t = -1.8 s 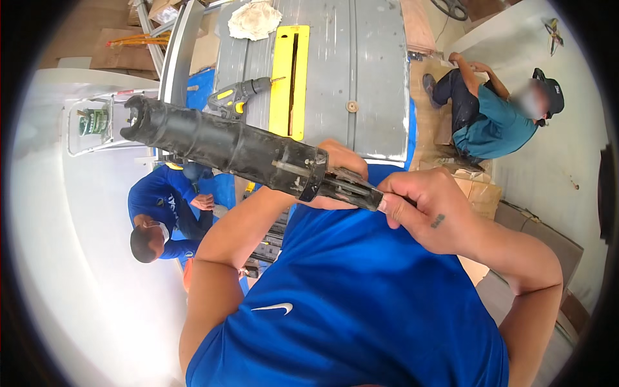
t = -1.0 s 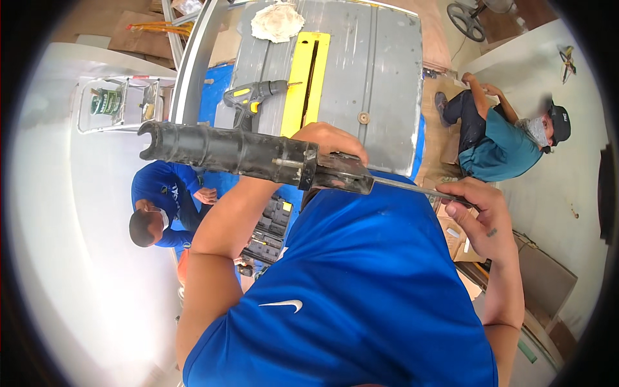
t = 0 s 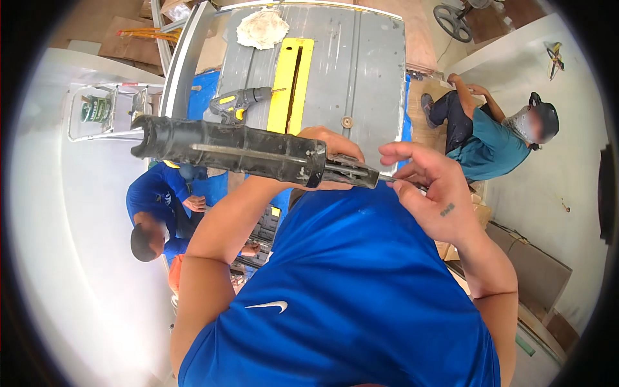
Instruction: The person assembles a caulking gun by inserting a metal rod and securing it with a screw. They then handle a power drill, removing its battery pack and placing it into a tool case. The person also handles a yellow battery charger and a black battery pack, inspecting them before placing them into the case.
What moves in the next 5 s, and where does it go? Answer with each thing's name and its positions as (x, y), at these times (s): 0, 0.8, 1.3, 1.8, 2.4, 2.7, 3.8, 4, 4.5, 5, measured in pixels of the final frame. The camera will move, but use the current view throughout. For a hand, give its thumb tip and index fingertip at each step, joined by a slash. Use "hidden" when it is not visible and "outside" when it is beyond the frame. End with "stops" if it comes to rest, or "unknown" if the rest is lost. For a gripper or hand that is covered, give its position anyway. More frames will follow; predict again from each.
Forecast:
black caulking gun: (271, 157) (253, 157) (247, 163) (257, 152) (277, 130) (276, 153) (308, 103) (316, 111) (318, 105) (305, 114)
hooked metal plunger rod: (324, 164) (317, 150) (308, 149) (316, 134) (340, 123) (344, 153) (387, 114) (394, 139) (390, 128) (363, 147)
left hand: (349, 184)/(353, 169) (341, 158)/(335, 145) (337, 161)/(333, 140) (343, 161)/(344, 125) (360, 168)/(367, 123) (360, 188)/(390, 148) (247, 111)/(288, 74) (246, 118)/(300, 76) (241, 108)/(295, 71) (218, 109)/(288, 63)
right hand: (401, 184)/(385, 153) (414, 127)/(406, 119) (344, 169)/(336, 130) (333, 154)/(325, 117) (341, 159)/(328, 136) (346, 168)/(331, 154) (371, 165)/(350, 141) (368, 181)/(355, 150) (368, 169)/(354, 140) (361, 169)/(350, 133)

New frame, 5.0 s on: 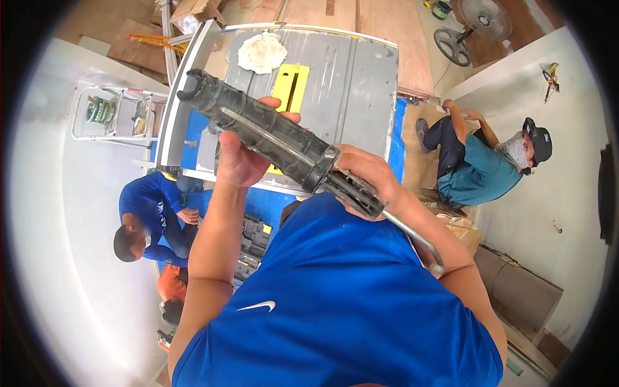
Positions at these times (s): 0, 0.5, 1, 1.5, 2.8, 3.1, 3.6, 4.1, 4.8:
black caulking gun: (287, 148) (286, 149) (285, 148) (298, 118) (303, 179) (304, 178) (303, 168) (304, 174) (302, 176)
hooked metal plunger rod: (339, 181) (338, 183) (338, 184) (359, 129) (362, 199) (363, 197) (362, 185) (363, 195) (357, 200)
left hand: (211, 141)/(276, 98) (212, 135)/(270, 95) (208, 141)/(269, 97) (220, 107)/(272, 90) (240, 209)/(259, 128) (247, 200)/(266, 127) (250, 184)/(271, 117) (252, 189)/(274, 124) (273, 176)/(272, 162)
right hand: (338, 199)/(328, 166) (334, 195)/(324, 162) (334, 200)/(322, 162) (346, 196)/(328, 165) (360, 197)/(345, 174) (363, 196)/(353, 176) (355, 196)/(339, 166) (355, 201)/(346, 177) (354, 205)/(342, 175)

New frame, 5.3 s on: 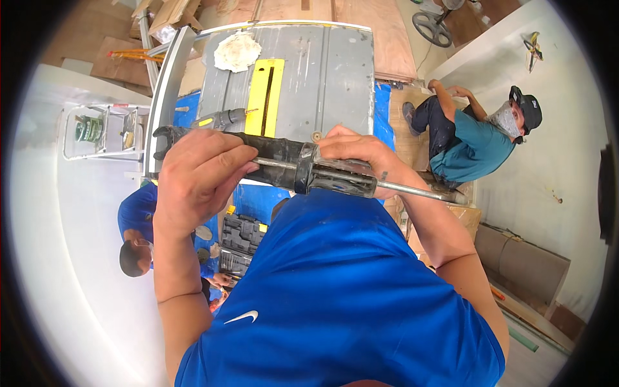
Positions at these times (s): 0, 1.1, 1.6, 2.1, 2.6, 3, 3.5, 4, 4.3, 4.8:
black caulking gun: (273, 162) (267, 172) (270, 177) (269, 173) (269, 174) (268, 175) (269, 175) (270, 168) (270, 170) (280, 134)
hooked metal plunger rod: (334, 175) (329, 181) (329, 191) (329, 182) (329, 182) (328, 185) (327, 191) (321, 201) (326, 195) (322, 117)
left hand: (253, 166)/(252, 152) (247, 180)/(241, 166) (252, 179)/(250, 165) (252, 180)/(248, 165) (251, 183)/(246, 169) (250, 182)/(246, 169) (251, 182)/(249, 166) (253, 177)/(251, 163) (253, 172)/(249, 160) (261, 135)/(252, 127)
right hand: (335, 191)/(313, 159) (334, 201)/(310, 171) (336, 196)/(316, 170) (330, 193)/(314, 169) (330, 194)/(313, 172) (329, 192)/(313, 169) (330, 192)/(314, 171) (349, 174)/(318, 164) (340, 183)/(314, 164) (341, 182)/(307, 150)

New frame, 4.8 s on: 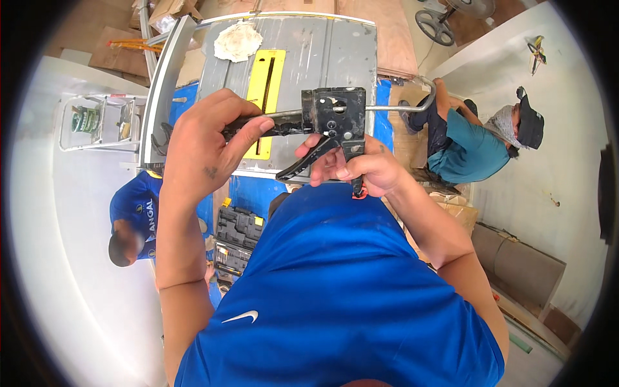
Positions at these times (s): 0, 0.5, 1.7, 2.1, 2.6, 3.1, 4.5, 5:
black caulking gun: (280, 123) (279, 130) (275, 146) (276, 144) (274, 144) (270, 151) (268, 137) (267, 127)
hooked metal plunger rod: (324, 107) (320, 115) (329, 132) (330, 130) (327, 126) (321, 131) (315, 120) (307, 114)
left hand: (260, 124)/(252, 115) (264, 140)/(252, 127) (275, 171)/(250, 141) (274, 171)/(246, 142) (270, 169)/(242, 142) (262, 178)/(234, 152) (249, 161)/(226, 134) (251, 152)/(229, 138)
right hand: (342, 174)/(308, 141) (340, 178)/(308, 146) (350, 187)/(318, 159) (351, 188)/(329, 169) (352, 184)/(323, 159) (353, 188)/(320, 160) (353, 181)/(311, 148) (340, 166)/(314, 139)

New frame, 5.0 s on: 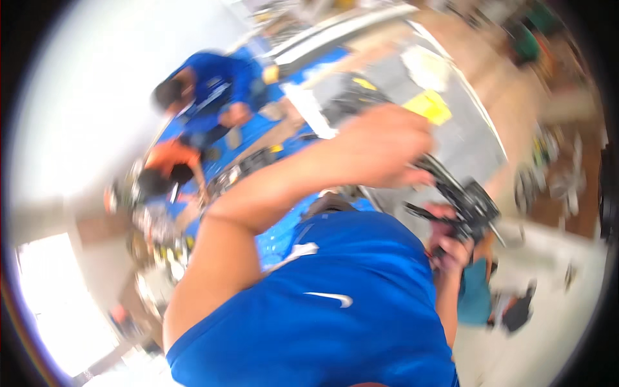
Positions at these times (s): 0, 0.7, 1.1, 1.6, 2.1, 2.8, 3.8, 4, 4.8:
black caulking gun: (437, 174) (362, 136) (373, 131) (380, 209) (350, 199) (246, 207) (254, 212) (253, 212) (248, 215)
hooked metal plunger rod: (469, 200) (401, 143) (411, 139) (412, 218) (380, 213) (273, 222) (285, 224) (281, 221) (276, 221)
left hand: (420, 180)/(417, 152) (341, 169)/(331, 147) (303, 178)/(297, 167) (238, 239)/(223, 247) (241, 207)/(236, 204) (221, 205)/(261, 190) (231, 209)/(264, 191) (233, 212)/(263, 194) (225, 212)/(256, 194)
right hand: (442, 244)/(443, 209) (418, 191)/(410, 156) (418, 190)/(410, 156) (413, 257)/(410, 225) (377, 259)/(378, 221) (283, 273)/(277, 243) (294, 278)/(284, 243) stops

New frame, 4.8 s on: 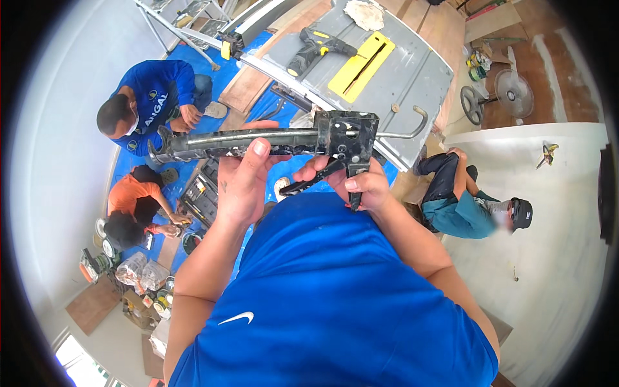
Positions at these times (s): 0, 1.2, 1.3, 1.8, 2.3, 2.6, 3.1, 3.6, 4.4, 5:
black caulking gun: (276, 141) (283, 179) (282, 186) (286, 191) (281, 187) (281, 158) (277, 148) (280, 155) (274, 160) (271, 166)
hooked metal plunger rod: (309, 133) (313, 182) (312, 191) (313, 199) (308, 197) (313, 160) (311, 148) (316, 155) (311, 159) (307, 165)
left hand: (254, 138)/(272, 124) (278, 213)/(271, 155) (275, 217)/(268, 166) (276, 219)/(273, 185) (267, 211)/(260, 188) (269, 187)/(269, 125) (270, 173)/(266, 108) (277, 182)/(272, 116) (275, 191)/(268, 119) (275, 199)/(265, 124)
right hand: (352, 187)/(317, 163) (340, 170)/(366, 146) (338, 168)/(367, 146) (343, 166)/(372, 151) (349, 155)/(375, 153) (348, 157)/(362, 136) (350, 158)/(355, 129) (352, 154)/(356, 131) (349, 162)/(354, 136) (346, 169)/(349, 138)

